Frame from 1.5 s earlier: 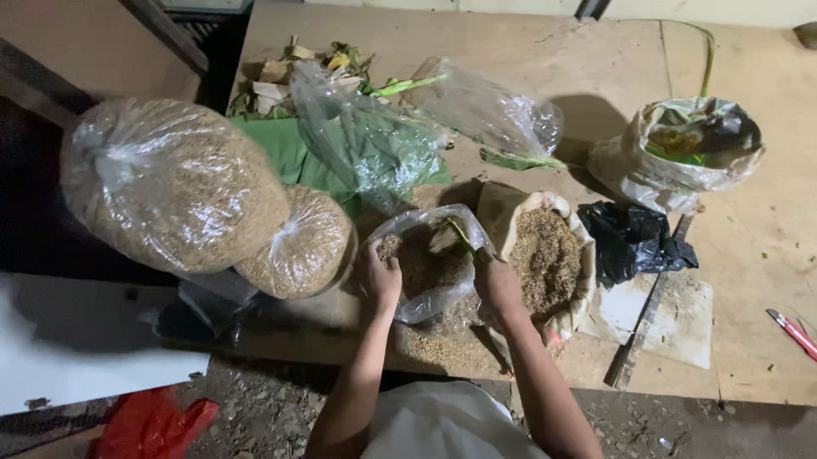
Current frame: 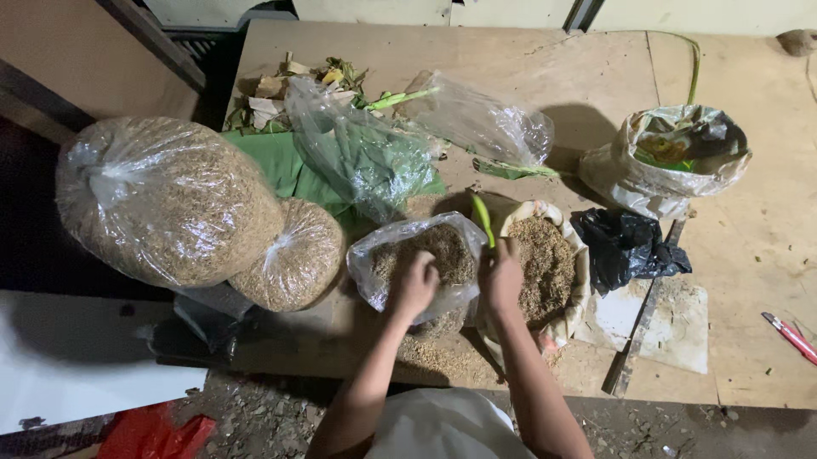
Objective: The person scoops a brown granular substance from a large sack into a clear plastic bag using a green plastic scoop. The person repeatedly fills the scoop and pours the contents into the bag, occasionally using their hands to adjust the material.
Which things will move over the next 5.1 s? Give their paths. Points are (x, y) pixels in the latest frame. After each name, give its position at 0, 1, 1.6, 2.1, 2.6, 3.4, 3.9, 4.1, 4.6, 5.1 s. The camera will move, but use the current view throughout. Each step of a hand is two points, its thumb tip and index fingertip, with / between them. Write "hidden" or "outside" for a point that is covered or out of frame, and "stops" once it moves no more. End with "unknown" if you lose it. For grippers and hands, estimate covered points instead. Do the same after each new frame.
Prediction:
green plastic scoop: (484, 219) (573, 265) (580, 249) (548, 267) (564, 275) (535, 286) (544, 272) (552, 264) (517, 250) (455, 252)
left hand: (433, 267)/(433, 257) (525, 295)/(515, 254) (506, 281)/(491, 244) (503, 279)/(488, 248) (505, 281)/(488, 249) (505, 277)/(485, 246) (531, 283)/(525, 244) (516, 269)/(520, 246) (438, 262)/(439, 245) (421, 265)/(427, 251)
right hand: (487, 256)/(488, 254) (568, 295)/(578, 277) (577, 280)/(586, 260) (554, 291)/(554, 288) (572, 289)/(570, 295) (523, 290)/(520, 286) (544, 281)/(538, 284) (558, 275)/(550, 275) (520, 263)/(516, 273) (472, 273)/(472, 271)

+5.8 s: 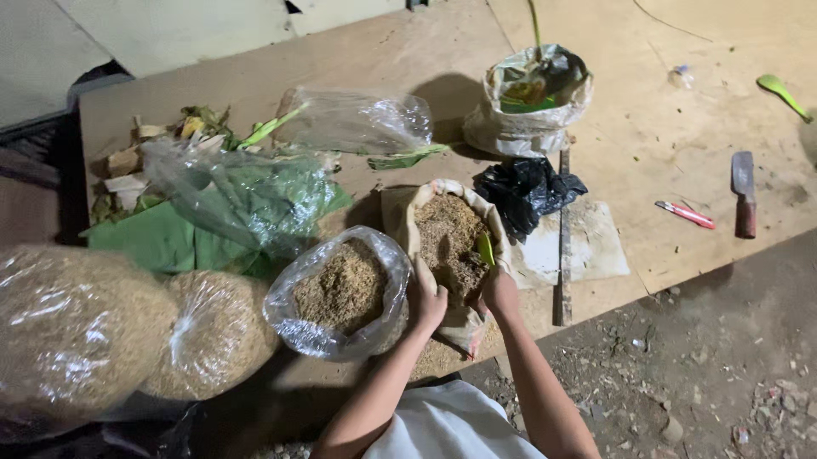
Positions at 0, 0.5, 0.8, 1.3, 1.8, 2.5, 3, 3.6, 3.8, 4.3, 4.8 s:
green plastic scoop: (486, 250) (477, 259) (456, 267) (458, 273) (446, 270) (456, 249) (399, 261) (364, 274) (360, 271) (378, 274) (421, 252)
left hand: (443, 286)/(416, 255) (435, 274)/(411, 251) (438, 270)/(409, 251) (430, 259)/(403, 241) (435, 280)/(407, 255) (403, 285)/(410, 277) (360, 296)/(361, 282) (340, 284)/(329, 267) (339, 290)/(330, 271) (345, 281)/(341, 257) (393, 261)/(388, 240)
right hand: (491, 273)/(492, 272) (475, 274)/(481, 280) (452, 272)/(457, 288) (464, 280)/(467, 288) (443, 270)/(438, 276) (458, 255)/(455, 270) (403, 271)/(403, 282) (377, 289)/(377, 290) (383, 292)/(384, 286) (406, 304)/(402, 286) (438, 288)/(434, 278)

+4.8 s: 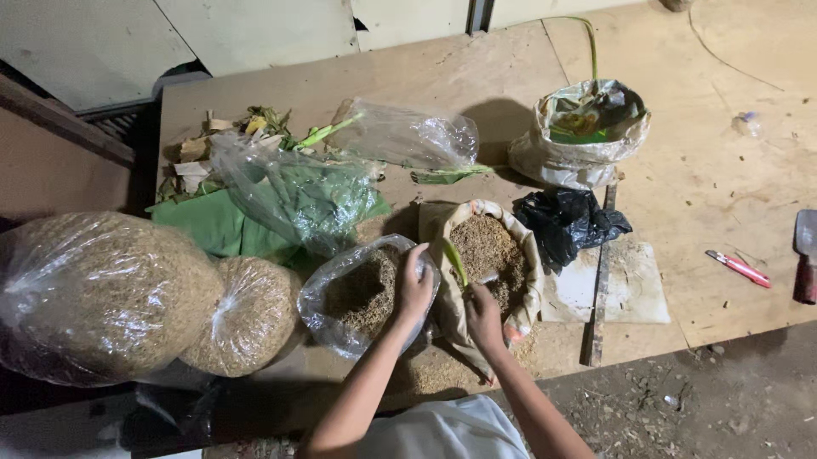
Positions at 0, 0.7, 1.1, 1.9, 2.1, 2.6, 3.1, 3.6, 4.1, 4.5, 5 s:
green plastic scoop: (456, 261) (504, 237) (484, 266) (486, 260) (492, 256) (468, 248) (392, 266) (395, 259) (498, 270) (520, 285) (522, 279)
left hand: (428, 266)/(426, 245) (461, 236)/(445, 220) (457, 230)/(445, 225) (460, 232)/(447, 221) (457, 223)/(458, 217) (377, 245)/(386, 240) (339, 275)/(343, 272) (344, 278)/(345, 271) (430, 234)/(437, 232) (484, 214)/(483, 203) (468, 218)/(470, 193)
right hand: (468, 298)/(464, 288) (515, 260)/(517, 254) (474, 266)/(472, 266) (478, 262)/(472, 267) (492, 258)/(487, 263) (477, 256)/(473, 269) (403, 289)/(407, 292) (412, 285)/(416, 276) (500, 293)/(504, 296) (517, 307)/(527, 295) (516, 306)/(534, 300)

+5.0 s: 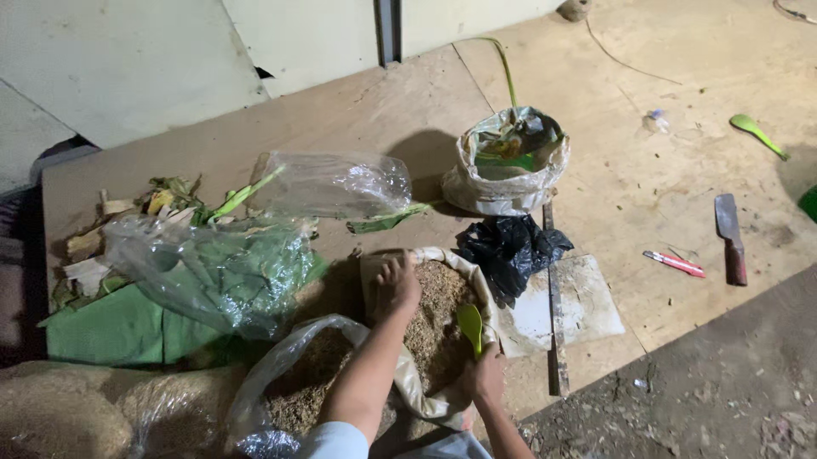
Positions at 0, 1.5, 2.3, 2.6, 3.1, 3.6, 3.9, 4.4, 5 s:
green plastic scoop: (472, 329) (521, 326) (525, 337) (524, 342) (511, 333) (509, 321) (539, 351) (503, 339) (501, 338)
beige sack of grain: (437, 325) (427, 308) (437, 325) (441, 325) (445, 323) (443, 319) (448, 318) stops
left hand: (406, 276)/(403, 248) (352, 240)/(363, 240) (386, 270)/(396, 268) (411, 288)/(412, 269) (439, 289)/(438, 296) (444, 289)/(433, 281) (404, 251)/(398, 240) (422, 258)/(422, 244) (433, 267)/(434, 249)
right hand: (471, 361)/(489, 350) (506, 351)/(515, 337) (500, 353)/(511, 354) (499, 353)/(489, 347) (481, 352)/(473, 342) (488, 342)/(478, 339) (513, 355)/(502, 353) (483, 351)/(478, 355) (480, 346)/(474, 353)

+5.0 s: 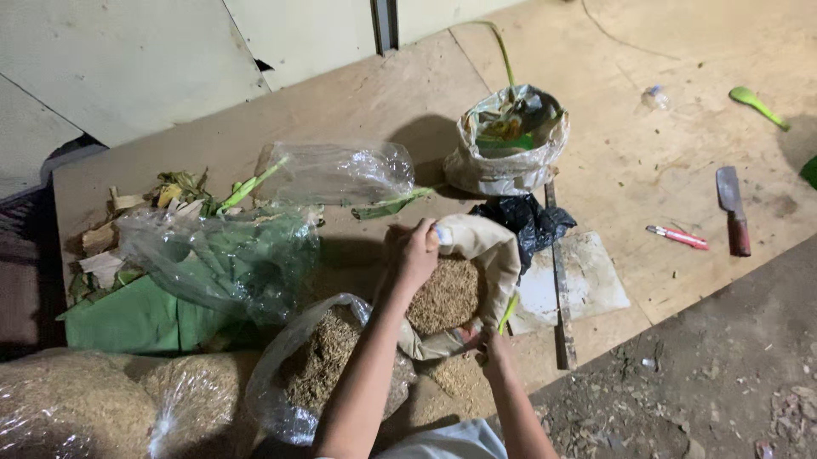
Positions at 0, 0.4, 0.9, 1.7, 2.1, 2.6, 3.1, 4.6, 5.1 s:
green plastic scoop: (508, 312) (524, 327) (511, 318) (514, 318) (531, 327) (496, 315) (527, 322) (471, 295) (456, 296)
beige sack of grain: (454, 288) (455, 288) (464, 291) (468, 293) (458, 293) (450, 274) (440, 275) (434, 280) (433, 284)
left hand: (440, 242)/(440, 225) (436, 229)/(448, 204) (452, 242)/(464, 213) (463, 257)/(465, 219) (427, 235)/(426, 228) (416, 212)/(419, 191) (397, 202)/(402, 182) (455, 381)/(449, 369) (441, 350)/(424, 321)
right hand: (488, 321)/(483, 328) (502, 327)/(492, 334) (495, 331)/(487, 336) (494, 329)/(485, 339) (505, 336)/(499, 343) (470, 336)/(466, 342) (492, 331)/(486, 332) (483, 313)/(488, 316) (456, 312)/(457, 310)

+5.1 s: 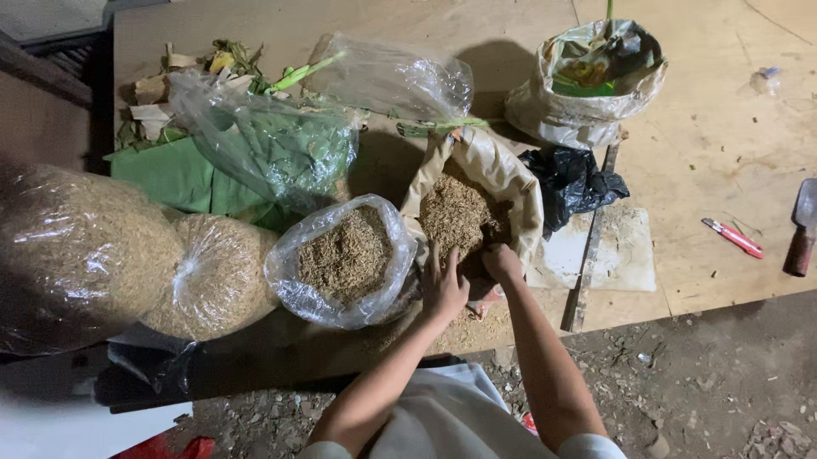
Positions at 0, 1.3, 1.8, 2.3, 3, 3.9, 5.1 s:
green plastic scoop: (489, 237) (421, 236) (355, 241) (384, 239) (491, 233) (475, 237) (371, 243)
left hand: (462, 278)/(454, 247) (355, 259)/(361, 248) (345, 280)/(337, 242) (365, 269)/(364, 246) (464, 258)/(455, 226) (477, 248)/(468, 220) (363, 254)/(351, 227)
right hand: (484, 252)/(485, 251) (433, 249)/(430, 252) (379, 279)/(380, 254) (396, 265)/(402, 257) (496, 264)/(502, 247) (484, 248)/(477, 244) (386, 262)/(381, 256)

